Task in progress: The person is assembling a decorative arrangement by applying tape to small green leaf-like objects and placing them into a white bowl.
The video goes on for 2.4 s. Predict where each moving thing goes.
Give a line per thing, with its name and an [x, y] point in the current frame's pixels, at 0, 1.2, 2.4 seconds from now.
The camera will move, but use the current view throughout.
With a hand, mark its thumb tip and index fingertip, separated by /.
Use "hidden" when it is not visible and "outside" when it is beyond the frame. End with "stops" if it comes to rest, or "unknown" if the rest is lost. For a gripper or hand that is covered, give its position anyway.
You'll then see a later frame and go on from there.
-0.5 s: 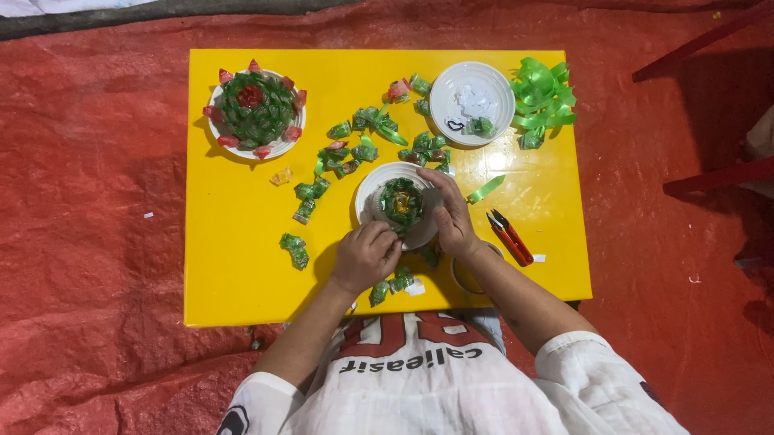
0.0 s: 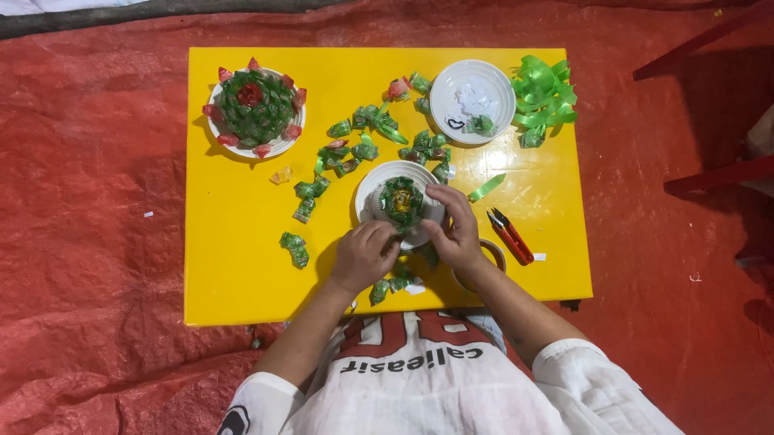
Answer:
left hand: [396, 239]/[394, 232] [379, 228]/[377, 184] [402, 224]/[375, 179]
right hand: [425, 220]/[426, 189] [408, 224]/[418, 192] [414, 215]/[422, 200]

